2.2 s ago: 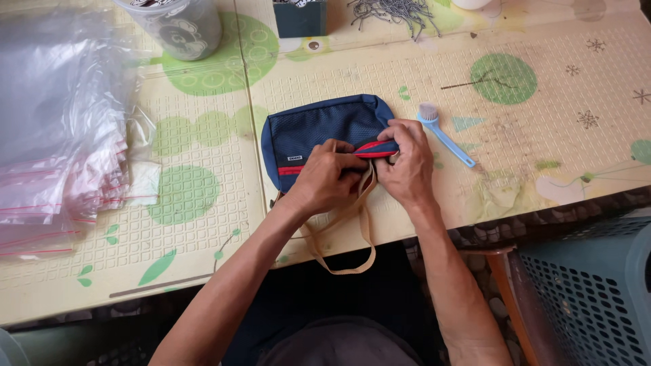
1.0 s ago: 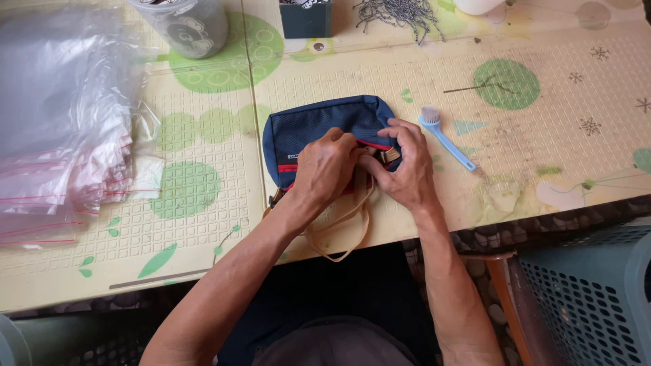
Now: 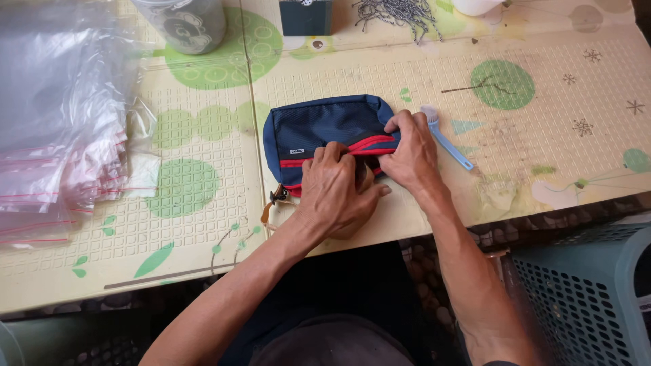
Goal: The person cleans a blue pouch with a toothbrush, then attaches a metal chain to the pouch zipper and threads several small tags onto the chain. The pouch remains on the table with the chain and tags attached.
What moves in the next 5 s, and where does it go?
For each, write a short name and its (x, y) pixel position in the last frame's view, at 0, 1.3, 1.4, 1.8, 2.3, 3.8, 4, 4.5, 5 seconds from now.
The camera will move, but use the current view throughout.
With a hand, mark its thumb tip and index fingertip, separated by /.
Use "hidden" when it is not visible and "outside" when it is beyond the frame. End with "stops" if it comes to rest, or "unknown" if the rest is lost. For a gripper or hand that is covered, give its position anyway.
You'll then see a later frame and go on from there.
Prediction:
left hand: (382, 195)/(351, 179) (293, 205)/(307, 199) (290, 208)/(303, 201) (285, 215)/(292, 209) (286, 212)/(281, 208) (286, 196)/(279, 202) (290, 201)/(276, 206) (276, 195)/(283, 189) (285, 203)/(287, 179)
right hand: (384, 150)/(391, 130) (365, 162)/(358, 167) (366, 159)/(368, 166) (344, 173)/(343, 177) (363, 177)/(346, 173) (353, 238)/(352, 234) (349, 221)/(334, 208) (361, 184)/(364, 181) (380, 161)/(391, 158)

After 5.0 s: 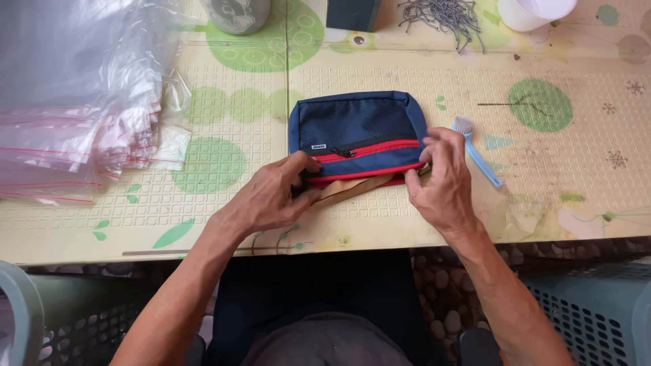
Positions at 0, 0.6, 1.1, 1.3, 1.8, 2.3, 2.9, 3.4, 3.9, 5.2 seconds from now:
left hand: (314, 195)/(319, 172) (287, 177)/(306, 159) (289, 178)/(306, 163) (295, 179)/(307, 162) (298, 187)/(315, 166) (364, 188)/(368, 175) (364, 191)/(366, 183) (375, 218)/(360, 188) (366, 220)/(369, 199) (379, 198)/(385, 196)
right hand: (413, 166)/(426, 164) (309, 188)/(307, 191) (305, 189)/(306, 193) (310, 189)/(311, 195) (392, 183)/(393, 186) (405, 173)/(413, 140) (414, 167)/(421, 142) (412, 167)/(420, 142) (398, 176)/(413, 143) (397, 155)/(388, 124)

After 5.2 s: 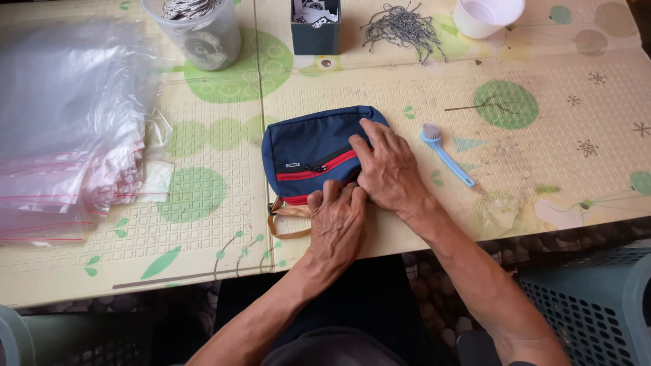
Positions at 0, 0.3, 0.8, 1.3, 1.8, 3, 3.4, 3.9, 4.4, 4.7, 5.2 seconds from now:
left hand: (353, 209)/(358, 207) (357, 212)/(360, 209) (355, 210)/(360, 204) (359, 209)/(360, 206) (352, 198)/(357, 197) (377, 186)/(380, 181) (381, 194)/(383, 181) (358, 203)/(364, 182) (349, 192)/(361, 174) (357, 193)/(360, 187) (354, 196)/(355, 184)
right hand: (368, 167)/(355, 139) (363, 154)/(354, 146) (358, 160)/(344, 133) (371, 136)/(370, 123) (367, 167)/(366, 146) (387, 164)/(387, 150) (388, 164)/(389, 148) (365, 192)/(364, 184) (371, 190)/(366, 184) (367, 193)/(365, 184) (366, 192)/(370, 188)

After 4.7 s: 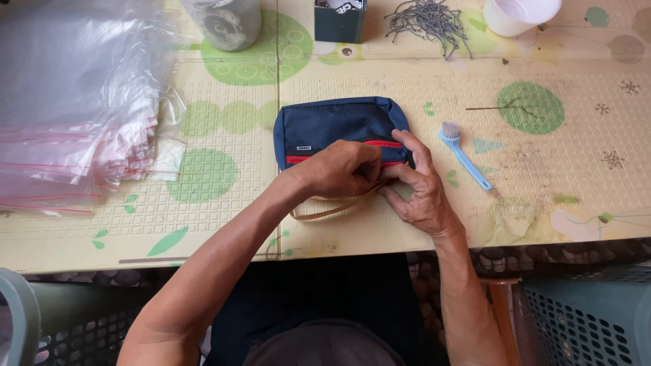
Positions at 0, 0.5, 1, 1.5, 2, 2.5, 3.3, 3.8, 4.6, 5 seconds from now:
left hand: (369, 186)/(373, 181) (366, 190)/(368, 177) (365, 178)/(357, 177) (367, 179)/(369, 180) (333, 188)/(334, 179) (330, 183)/(328, 179) (327, 197)/(316, 184) (326, 188)/(320, 184) (328, 190)/(321, 188) (322, 190)/(316, 184)
right hand: (380, 187)/(379, 178) (379, 186)/(384, 183) (379, 182)/(379, 179) (377, 180)/(379, 175) (387, 179)/(386, 177) (379, 172)/(381, 174) (387, 168)/(385, 174) (388, 161)/(383, 165) (379, 176)/(368, 171) (385, 168)/(383, 173)

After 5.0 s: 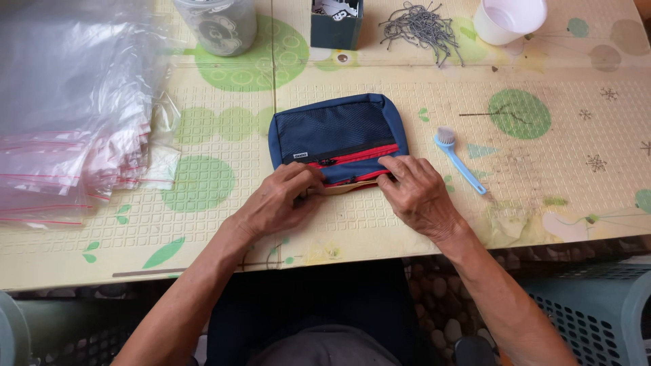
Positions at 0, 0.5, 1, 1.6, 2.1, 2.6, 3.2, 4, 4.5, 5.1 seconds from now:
left hand: (324, 198)/(318, 192) (320, 195)/(322, 199) (316, 193)/(321, 199) (326, 204)/(324, 198) (351, 190)/(350, 181) (351, 180)/(348, 185) (350, 185)/(348, 187) (351, 189)/(349, 192) (348, 185)/(351, 189) (359, 191)/(355, 190)
right hand: (387, 174)/(385, 180) (353, 178)/(358, 175) (397, 159)/(395, 163) (384, 177)/(385, 181) (385, 178)/(379, 179) (390, 178)/(385, 177) (395, 177)/(387, 177) (388, 184)/(394, 174) (367, 184)/(366, 178) (387, 181)/(388, 177)

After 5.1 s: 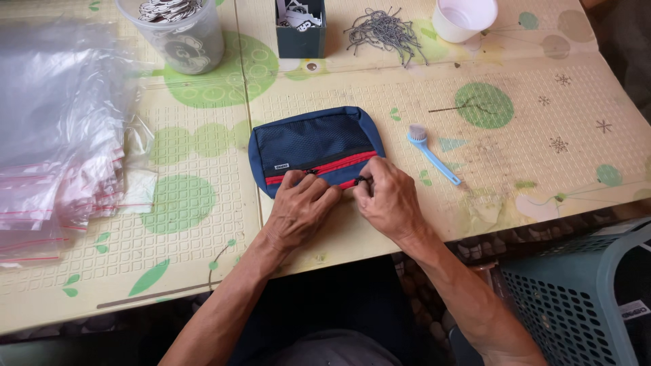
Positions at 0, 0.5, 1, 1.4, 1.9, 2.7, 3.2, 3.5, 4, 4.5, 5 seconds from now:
navy blue pouch with red zippers: (317, 151) (312, 150) (311, 148) (309, 146) (309, 145) (307, 148) (289, 154) (285, 153) (285, 153) (276, 150) (283, 147)
left hand: (337, 194)/(334, 194) (331, 191)/(332, 183) (332, 185)/(330, 181) (333, 181)/(331, 180) (332, 183)/(328, 186) (339, 183)/(334, 190) (308, 200)/(301, 196) (325, 189)/(322, 159) (334, 181)/(320, 144) (329, 167)/(303, 136) (323, 127)/(296, 101)
right hand: (365, 181)/(365, 177) (349, 192)/(352, 187) (354, 184)/(347, 180) (353, 179)/(353, 178) (349, 168)/(351, 159) (367, 179)/(366, 171) (334, 191)/(335, 188) (329, 184)/(332, 180) (336, 174)/(337, 153) (321, 148)/(319, 126) (373, 94)/(374, 83)

